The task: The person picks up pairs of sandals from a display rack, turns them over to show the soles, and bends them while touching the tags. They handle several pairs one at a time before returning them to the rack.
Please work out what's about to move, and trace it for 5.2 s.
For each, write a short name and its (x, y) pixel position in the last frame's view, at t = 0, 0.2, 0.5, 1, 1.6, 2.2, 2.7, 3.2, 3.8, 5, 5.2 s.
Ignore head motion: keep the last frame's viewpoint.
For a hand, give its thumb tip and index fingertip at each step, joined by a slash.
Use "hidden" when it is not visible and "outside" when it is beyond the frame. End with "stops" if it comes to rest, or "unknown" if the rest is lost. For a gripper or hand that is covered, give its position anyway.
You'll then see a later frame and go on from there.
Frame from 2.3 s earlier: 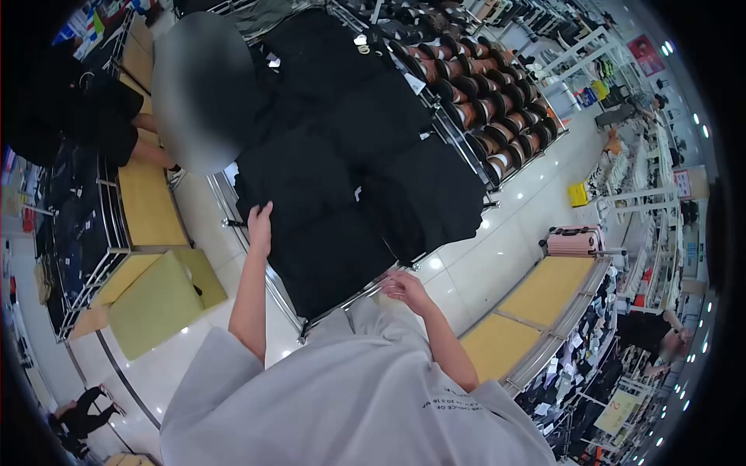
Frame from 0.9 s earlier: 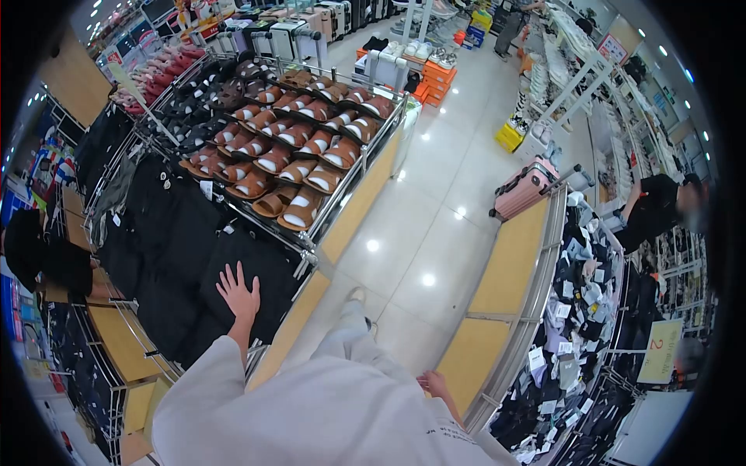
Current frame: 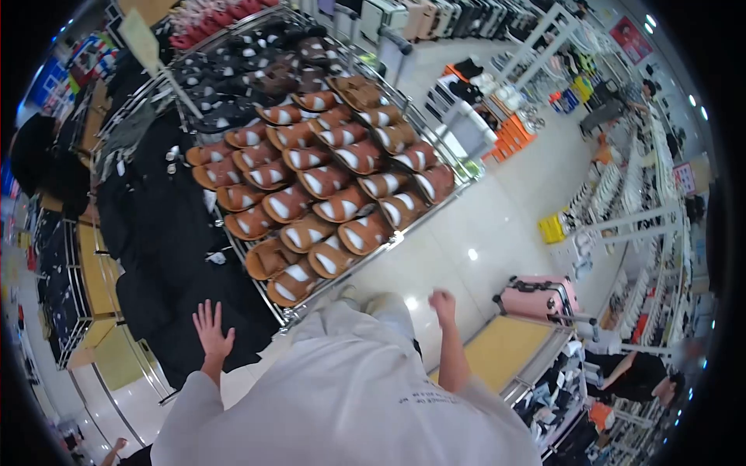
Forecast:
reddish-brown cross-strap sandal pair: (425, 170) (425, 170) (425, 170) (423, 174) (429, 166) (436, 172) (423, 186) (429, 185) (522, 165) (504, 141) (500, 145)
left hand: (231, 331)/(218, 304) (231, 322)/(217, 302) (307, 258)/(301, 247) (409, 174)/(394, 177) (400, 163)/(394, 169) (389, 178)/(379, 166) (379, 190)/(370, 181) (338, 196)/(357, 187) (493, 177)/(507, 190) (483, 155)/(460, 118) (502, 174)/(469, 132)
right hand: (436, 293)/(432, 295) (458, 217)/(459, 214) (444, 163)/(448, 153) (426, 163)/(426, 158) (443, 156)/(436, 153) (468, 140)/(449, 147) (458, 161)/(438, 172) (464, 161)/(444, 164) (524, 153)/(530, 139) (529, 150)/(536, 143) (522, 154)/(537, 148)

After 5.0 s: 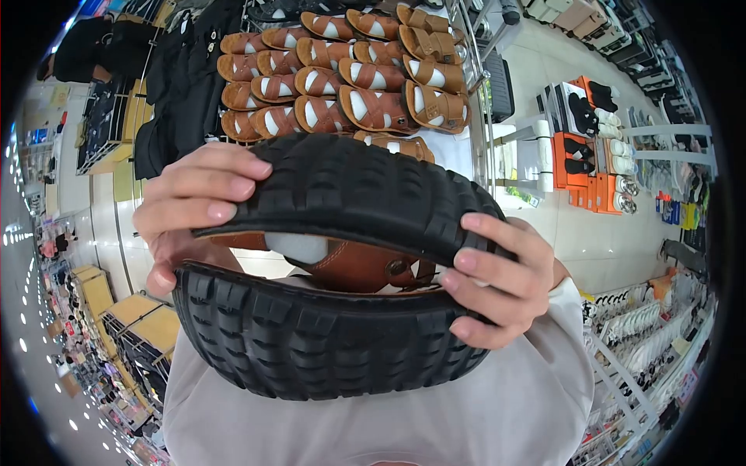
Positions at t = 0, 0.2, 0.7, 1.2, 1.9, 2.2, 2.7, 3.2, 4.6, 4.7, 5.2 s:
reddish-brown cross-strap sandal pair: (344, 270) (333, 264) (343, 260) (359, 200) (358, 194) (355, 196) (310, 198) (227, 185) (192, 85) stops
left hand: (156, 299)/(223, 205) (152, 334)/(205, 243) (125, 312)/(213, 250) (245, 187)/(279, 170) (274, 171)/(290, 166) (284, 176)/(299, 171) (261, 205)/(268, 195) (214, 188)/(223, 177) (187, 104)/(194, 100) (193, 103)/(200, 97) (202, 159)/(207, 156)
right hand: (456, 295)/(458, 307) (444, 289)/(450, 315) (450, 278)/(456, 289) (430, 210)/(424, 199) (443, 166)/(423, 168) (440, 175)/(417, 172) (382, 166)/(376, 164) (278, 171)/(275, 167) (353, 254)/(352, 250) (355, 259)/(355, 254) (406, 188)/(425, 177)

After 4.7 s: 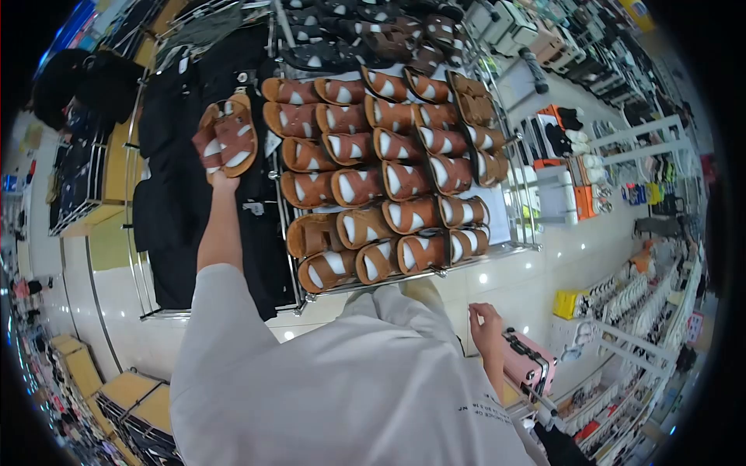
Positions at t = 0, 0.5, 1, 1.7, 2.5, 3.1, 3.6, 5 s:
tan strapped sandal pair: (465, 227) (465, 227) (464, 229) (520, 254) (560, 286) (615, 296) (633, 306) (380, 271)
left hand: (214, 159)/(221, 152) (276, 231)/(280, 227) (450, 241)/(431, 231) (487, 243)/(481, 231) (507, 287)/(516, 251) (600, 289)/(609, 284) (614, 344)/(614, 350) (311, 275)/(323, 268)
right hand: (473, 312)/(472, 308) (491, 244)/(503, 233) (477, 219)/(474, 217) (590, 231)/(590, 218) (577, 284)/(577, 263) (608, 289)/(621, 279) (618, 318)/(632, 317) (420, 243)/(408, 250)

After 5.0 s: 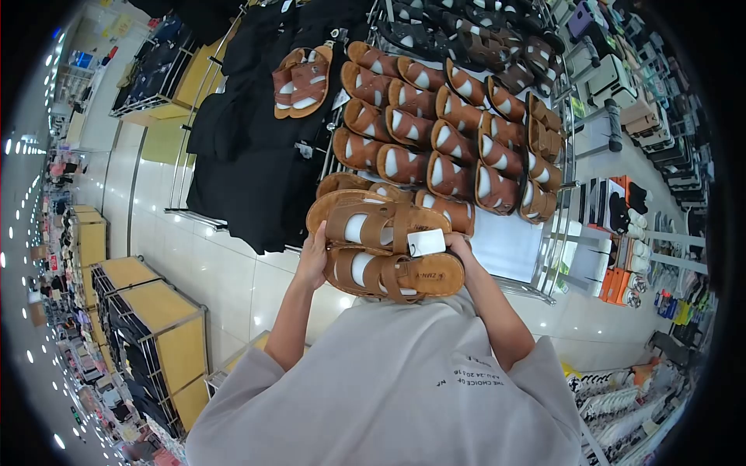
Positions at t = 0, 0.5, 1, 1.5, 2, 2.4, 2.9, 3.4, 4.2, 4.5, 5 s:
tan strapped sandal pair: (385, 245) (287, 153) (281, 137) (286, 140) stops
orange-brown sandal pair with tags: (449, 213) (449, 213) (449, 213) (449, 213) (444, 234) (449, 242) (524, 277) (539, 278) (542, 269) stops
left hand: (322, 221)/(337, 221) (249, 179)/(265, 173) (254, 161)/(260, 164) (292, 191)/(296, 209) (426, 217)/(404, 207) (415, 233)/(403, 222) (489, 272)/(478, 254) (511, 269)/(498, 238) (514, 247)/(504, 223) (528, 239)/(516, 214) (524, 236)/(513, 214)
right hand: (433, 236)/(420, 238) (449, 217)/(429, 216) (468, 258)/(466, 256) (461, 249)/(474, 239) (510, 263)/(505, 256) (525, 264)/(517, 259) (574, 285)/(562, 259) (571, 302)/(569, 276) (580, 303)/(574, 274) (591, 297)/(584, 259) (572, 300)/(560, 285)

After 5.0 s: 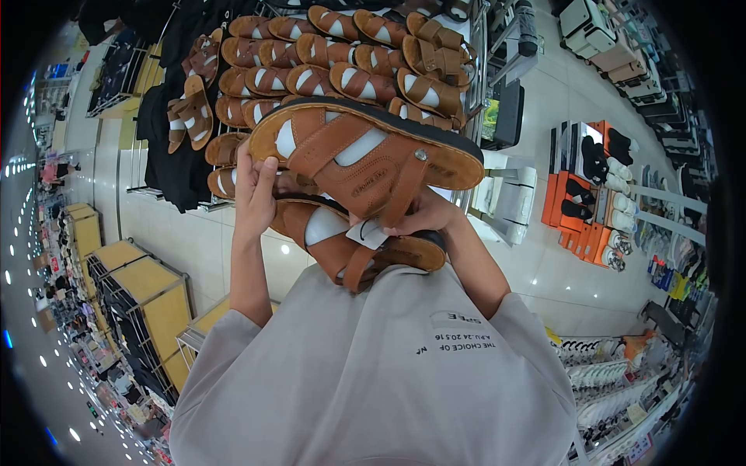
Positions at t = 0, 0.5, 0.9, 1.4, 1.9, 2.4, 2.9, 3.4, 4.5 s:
orange-brown sandal pair with tags: (359, 190) (356, 190) (356, 198) (348, 211) (347, 212) (351, 206) (360, 209) (366, 210) (360, 218)
left hand: (271, 155)/(266, 136) (266, 162)/(261, 144) (266, 168)/(259, 145) (254, 174)/(245, 150) (254, 176)/(244, 151) (263, 172)/(258, 152) (281, 185)/(285, 169) (289, 185)/(296, 171) (272, 193)/(278, 173)
right hand: (388, 233)/(365, 211) (388, 234)/(370, 203) (393, 239)/(371, 206) (394, 213)/(384, 194) (407, 233)/(380, 215) (408, 231)/(379, 223) (400, 225)/(380, 212) (386, 225)/(376, 211) (405, 239)/(392, 219)

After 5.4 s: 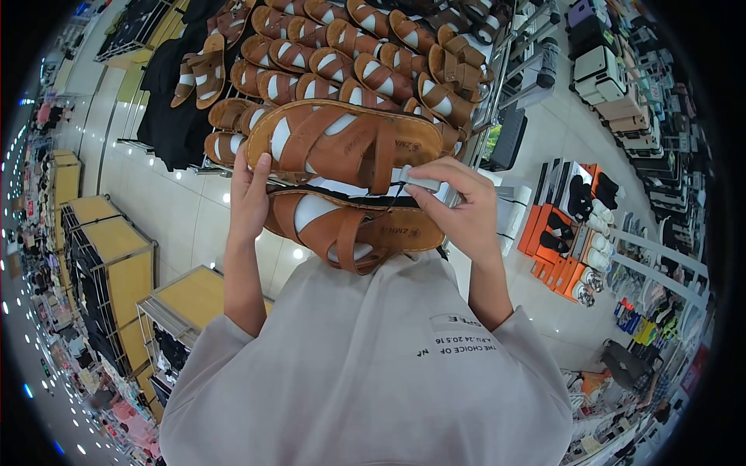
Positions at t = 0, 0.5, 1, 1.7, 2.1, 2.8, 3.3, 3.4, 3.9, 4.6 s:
orange-brown sandal pair with tags: (345, 183) (343, 175) (342, 173) (343, 178) (350, 181) (345, 174) (347, 171) (345, 170) (343, 167) (342, 159)
left hand: (264, 153)/(267, 136) (266, 149)/(267, 133) (262, 148)/(264, 132) (261, 149)/(262, 131) (266, 145)/(268, 128) (266, 143)/(269, 126) (264, 141)/(267, 125) (264, 141)/(266, 125) (263, 142)/(265, 125) (259, 144)/(254, 124)
right hand: (415, 191)/(416, 174) (402, 217)/(406, 205) (403, 201)/(406, 189) (414, 210)/(411, 199) (417, 217)/(417, 204) (415, 200)/(413, 190) (414, 186)/(412, 172) (414, 186)/(411, 170) (413, 188)/(409, 171) (431, 169)/(430, 146)

